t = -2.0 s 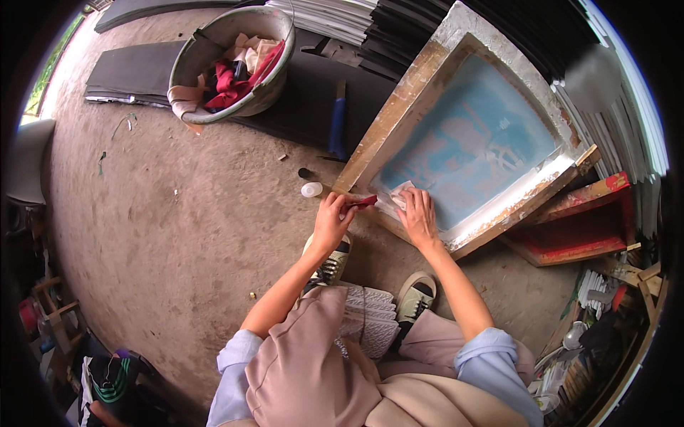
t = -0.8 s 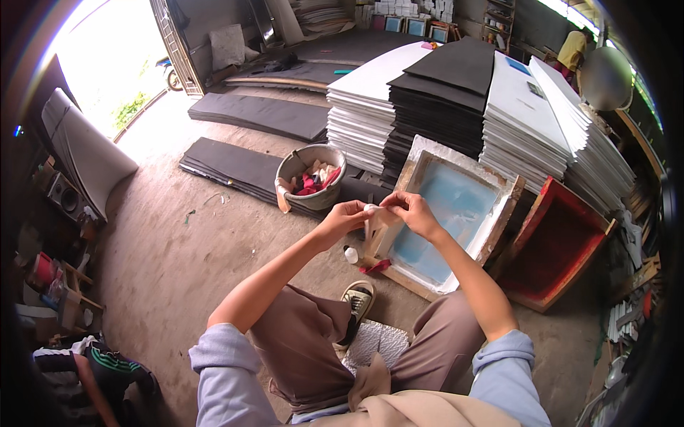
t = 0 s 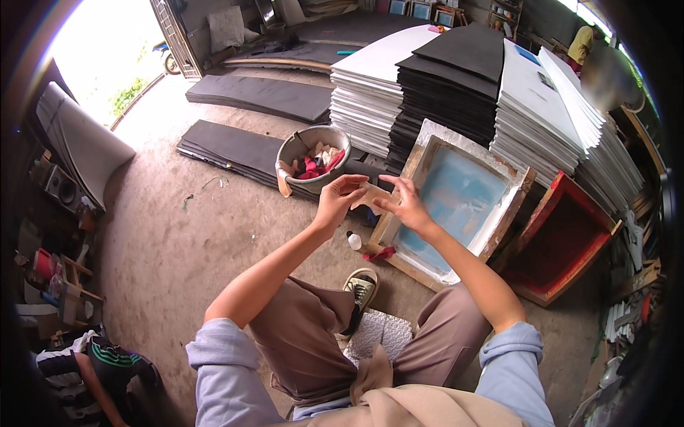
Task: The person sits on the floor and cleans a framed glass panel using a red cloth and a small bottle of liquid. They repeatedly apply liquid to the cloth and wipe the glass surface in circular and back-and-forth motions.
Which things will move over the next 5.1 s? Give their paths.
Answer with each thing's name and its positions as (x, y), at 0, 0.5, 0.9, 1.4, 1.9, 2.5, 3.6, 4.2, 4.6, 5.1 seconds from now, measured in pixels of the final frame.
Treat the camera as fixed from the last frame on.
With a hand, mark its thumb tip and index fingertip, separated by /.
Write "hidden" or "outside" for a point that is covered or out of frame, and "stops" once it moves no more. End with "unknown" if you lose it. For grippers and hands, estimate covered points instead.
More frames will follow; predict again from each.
off-white cloth: (373, 197) (367, 215) (373, 238) (372, 240) (366, 243) (369, 242) (484, 212) (487, 202) (480, 205) (475, 198)
left hand: (365, 190)/(365, 178) (349, 215)/(347, 204) (359, 255)/(354, 238) (360, 250)/(359, 235) (358, 248)/(357, 232) (358, 249)/(356, 234) (393, 217)/(391, 199) (390, 210)/(391, 191) stops
right hand: (373, 201)/(382, 179) (370, 210)/(372, 208) (375, 232)/(376, 230) (373, 234)/(372, 233) (372, 241)/(369, 238) (373, 241)/(369, 238) (472, 223)/(480, 208) (466, 213)/(485, 201) (463, 218)/(478, 203) (463, 211)/(475, 195)

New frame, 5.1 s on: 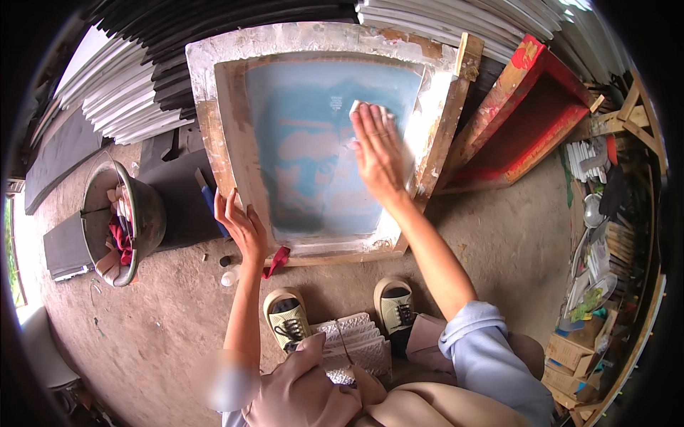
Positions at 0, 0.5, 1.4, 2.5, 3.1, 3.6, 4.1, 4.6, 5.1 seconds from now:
off-white cloth: (368, 112) (399, 112) (393, 135) (388, 182) (370, 193) (348, 148) (369, 142) (356, 149) (345, 163)
left hand: (247, 207)/(230, 190) (249, 207)/(234, 189) (256, 205)/(231, 185) (264, 209)/(231, 189) (267, 206)/(233, 184) unknown
right hand: (355, 140)/(364, 109) (362, 140)/(391, 112) (358, 166)/(391, 140) (361, 204)/(386, 178) (345, 212)/(361, 183) (354, 180)/(343, 152) (356, 182)/(343, 161) (359, 178)/(348, 158) (345, 180)/(344, 153)

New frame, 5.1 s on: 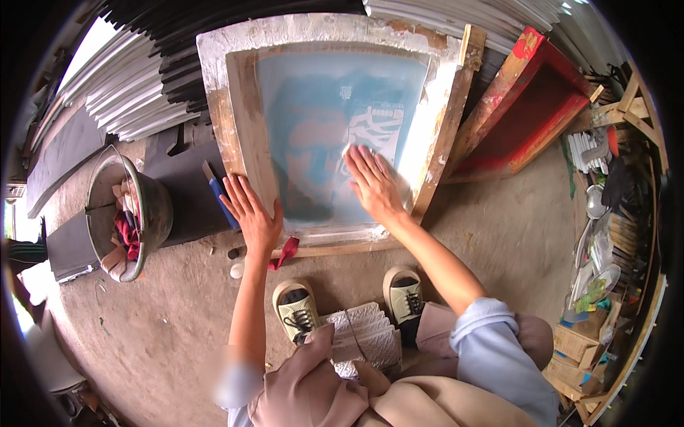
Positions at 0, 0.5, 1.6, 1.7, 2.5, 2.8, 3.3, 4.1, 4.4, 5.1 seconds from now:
red cloth: (287, 251) (287, 251) (286, 243) (280, 253) (416, 72) (401, 89) (371, 103) (399, 113) (406, 113) (362, 180)
off-white cloth: (353, 153) (369, 95) (333, 230) stops
left hand: (277, 198)/(240, 175) (274, 211)/(247, 187) (285, 243)/(281, 241) (282, 238)/(281, 237) (260, 208)/(267, 204) (240, 205)/(247, 200) (256, 202)/(252, 195) (269, 208)/(253, 192) (268, 210)/(252, 193) (273, 221)/(252, 197)
right hand: (353, 170)/(352, 142) (360, 135)/(358, 105) (308, 247)/(299, 231) (301, 251)/(292, 226) (411, 92)/(416, 75) (366, 112)/(387, 78) (341, 150)/(333, 121) (364, 141)/(367, 112) (365, 131)/(384, 100) (331, 200)/(337, 168)

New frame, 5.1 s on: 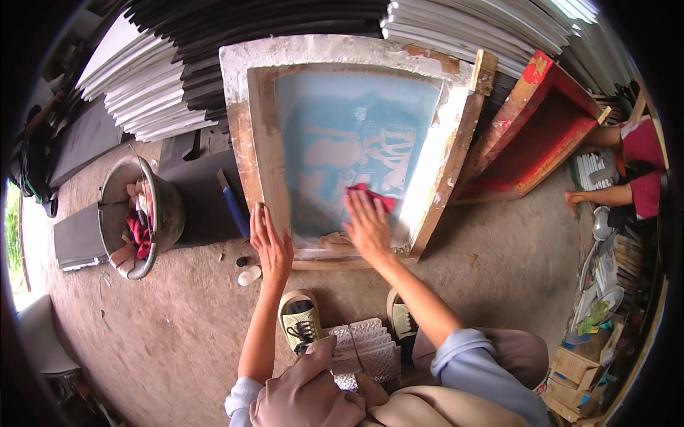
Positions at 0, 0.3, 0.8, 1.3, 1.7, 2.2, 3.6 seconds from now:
red cloth: (370, 199) (358, 157) (360, 189) (361, 201) (372, 166) (353, 204) (317, 186)
off-white cloth: (336, 241) (336, 241) (327, 241) (327, 268) (322, 281) stops
left hand: (281, 234)/(262, 210) (290, 238)/(272, 212) (337, 253)/(335, 233) (320, 276)/(317, 267) (309, 266)/(305, 260) (294, 268)/(292, 253) (264, 269)/(231, 220)
right hand: (339, 216)/(346, 186) (328, 194)/(337, 161) (343, 210)/(347, 182) (342, 222)/(344, 195) (337, 196)/(348, 164) (349, 219)/(332, 204) (309, 177)/(299, 165)

